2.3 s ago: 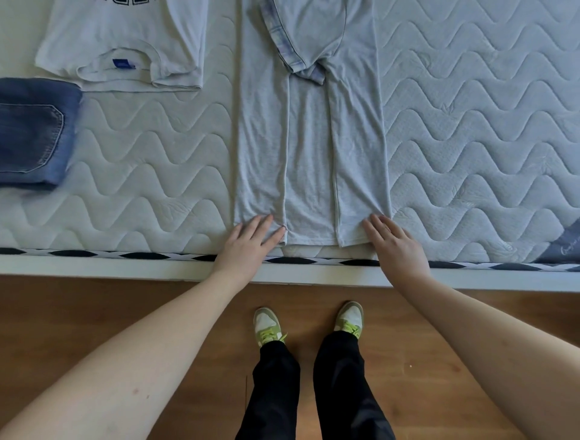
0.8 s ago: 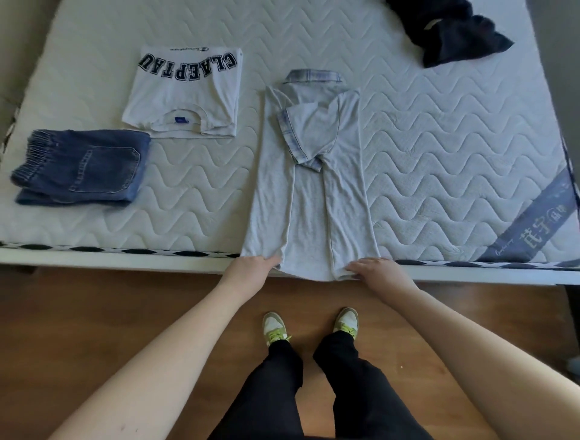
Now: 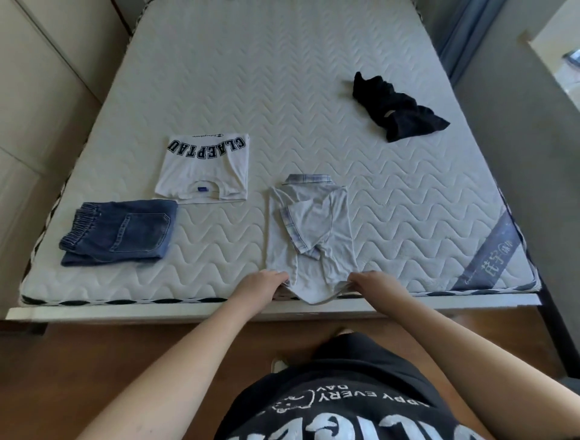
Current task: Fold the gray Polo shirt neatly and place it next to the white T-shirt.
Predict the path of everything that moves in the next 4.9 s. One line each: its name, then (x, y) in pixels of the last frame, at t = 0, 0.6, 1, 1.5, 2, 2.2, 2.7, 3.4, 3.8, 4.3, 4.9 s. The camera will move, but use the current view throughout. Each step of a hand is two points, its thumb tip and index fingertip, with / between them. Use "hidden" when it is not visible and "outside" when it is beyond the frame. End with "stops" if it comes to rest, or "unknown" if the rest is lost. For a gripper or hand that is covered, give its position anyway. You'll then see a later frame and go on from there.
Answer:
gray polo shirt with plaid collar: (311, 238) (317, 218) (310, 221) (311, 228) (310, 230) (311, 229) (310, 217) (313, 127) (310, 182) stops
left hand: (272, 281)/(287, 278) (291, 200)/(299, 197) (286, 177)/(290, 177) (293, 176)/(293, 177) (294, 190)/(285, 188) (294, 188)/(283, 188) (292, 180)/(284, 174) (286, 123)/(291, 119) (287, 208)/(294, 204) (305, 218)/(312, 203) (317, 193)/(314, 190)
right hand: (357, 282)/(354, 285) (345, 201)/(342, 201) (335, 176)/(335, 178) (331, 179)/(331, 180) (324, 189)/(333, 185) (325, 189)/(334, 187) (330, 178)/(336, 175) (345, 128)/(342, 125) (342, 218)/(334, 206) (329, 213)/(332, 210) (331, 211)/(332, 210)

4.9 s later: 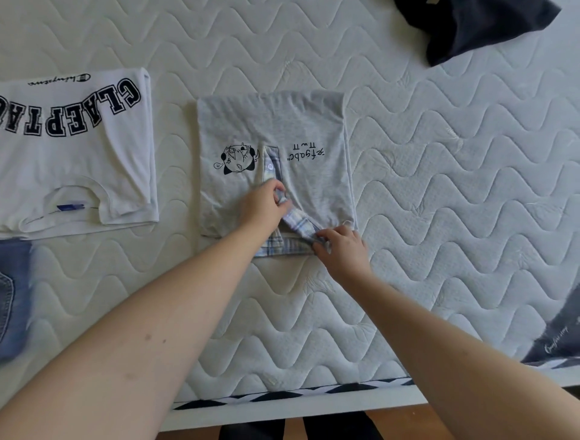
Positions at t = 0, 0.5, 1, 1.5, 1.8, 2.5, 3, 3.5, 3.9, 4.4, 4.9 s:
left hand: (289, 200)/(283, 192) (239, 229)/(243, 224) (251, 248)/(245, 226) (237, 208)/(234, 218) (255, 212)/(243, 189) (265, 217)/(255, 197) (244, 219)/(254, 199) (261, 216)/(263, 210) (260, 214)/(263, 210) (261, 227)/(266, 210) (279, 184)/(268, 188)
right hand: (316, 240)/(318, 230) (284, 238)/(282, 236) (276, 216)/(280, 216) (282, 200)/(282, 189) (290, 210)/(295, 209) (308, 204)/(310, 197) (303, 204)/(302, 202) (303, 198)/(307, 207) (313, 197)/(314, 205) (294, 227)/(289, 218) (314, 234)/(305, 216)

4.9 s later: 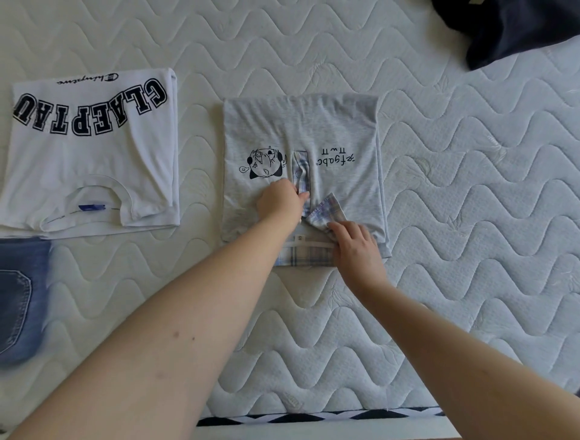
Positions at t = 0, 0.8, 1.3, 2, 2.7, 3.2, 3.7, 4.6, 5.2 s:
gray polo shirt with plaid collar: (304, 177) (304, 177) (304, 177) (304, 177) (304, 177) (271, 245) outside outside outside
left hand: (305, 191)/(293, 195) (289, 232)/(277, 223) (260, 257)/(254, 259) (254, 260)/(247, 265) (254, 223)/(245, 223) (188, 280)/(181, 273) outside outside outside
right hand: (342, 245)/(332, 225) (349, 258)/(361, 246) (350, 246)/(348, 262) (356, 253)/(375, 248) (360, 228)/(368, 233) (364, 269)/(358, 264) outside outside outside

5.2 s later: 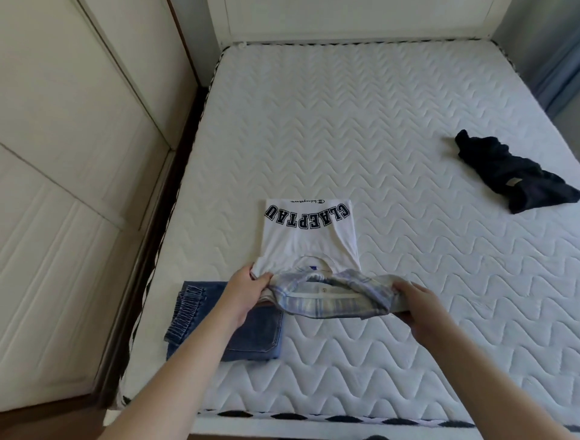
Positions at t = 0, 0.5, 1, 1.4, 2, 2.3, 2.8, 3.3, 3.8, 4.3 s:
gray polo shirt with plaid collar: (330, 292) (310, 185) (309, 231) (309, 233) (308, 238) (308, 238) (310, 235) (310, 237) (330, 249) (343, 298)
white T-shirt with black lettering: (308, 238) (308, 238) (308, 238) (308, 238) (308, 238) (308, 239) (310, 237) (310, 240) (330, 252) (344, 301)
left hand: (270, 274)/(271, 268) (263, 172)/(263, 168) (277, 247)/(273, 249) (269, 251)/(268, 254) (272, 258)/(256, 254) (275, 257)/(267, 257) (277, 254)/(273, 253) (270, 258)/(263, 259) (292, 272)/(289, 270) (301, 331)/(294, 334)
right hand: (394, 282)/(388, 284) (363, 171)/(362, 170) (350, 244)/(347, 245) (352, 253)/(351, 259) (348, 262)/(363, 261) (339, 256)/(350, 262) (345, 252)/(349, 255) (351, 266)/(357, 269) (378, 276)/(382, 277) (398, 335)/(401, 335)

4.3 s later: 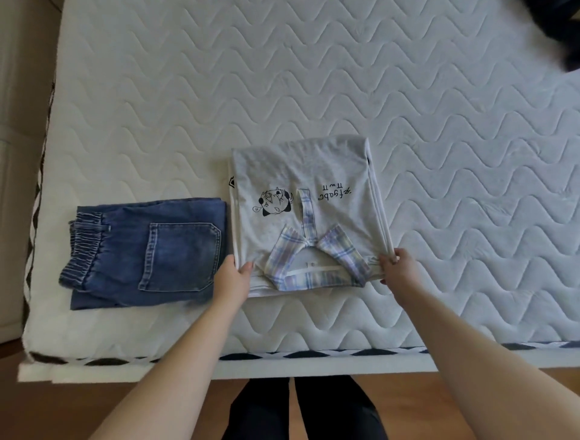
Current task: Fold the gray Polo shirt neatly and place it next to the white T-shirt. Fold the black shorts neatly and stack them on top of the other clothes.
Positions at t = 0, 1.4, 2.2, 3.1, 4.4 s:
gray polo shirt with plaid collar: (308, 213) (298, 238) stops
white T-shirt with black lettering: (309, 218) (300, 251) stops
left hand: (249, 261)/(242, 265) outside/(240, 373) outside outside unknown
right hand: (382, 255)/(385, 255) outside/(424, 380) outside outside unknown

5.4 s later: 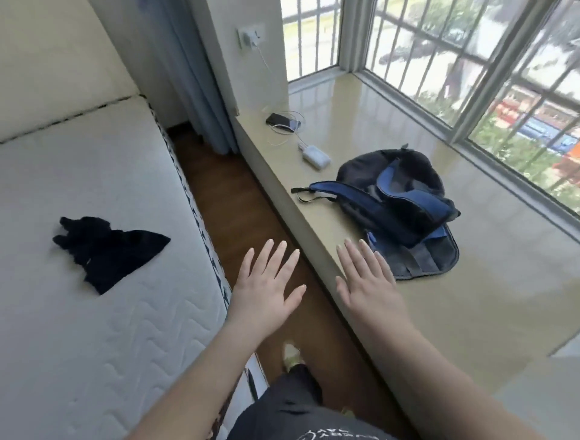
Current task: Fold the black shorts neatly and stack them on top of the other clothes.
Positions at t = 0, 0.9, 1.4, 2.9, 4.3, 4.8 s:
black shorts: (107, 250) (107, 250) (107, 250) (108, 248) (59, 227) (87, 245)
left hand: (302, 281)/(294, 248) (158, 206)/(148, 203) (102, 216)/(85, 220) (81, 240)/(62, 240) (5, 236)/outside (74, 275)/(50, 282)
right hand: (340, 277)/(343, 251) (179, 180)/(172, 166) (110, 186)/(93, 178) (83, 232)/(80, 233) (45, 196)/(36, 199) (41, 215)/(46, 217)

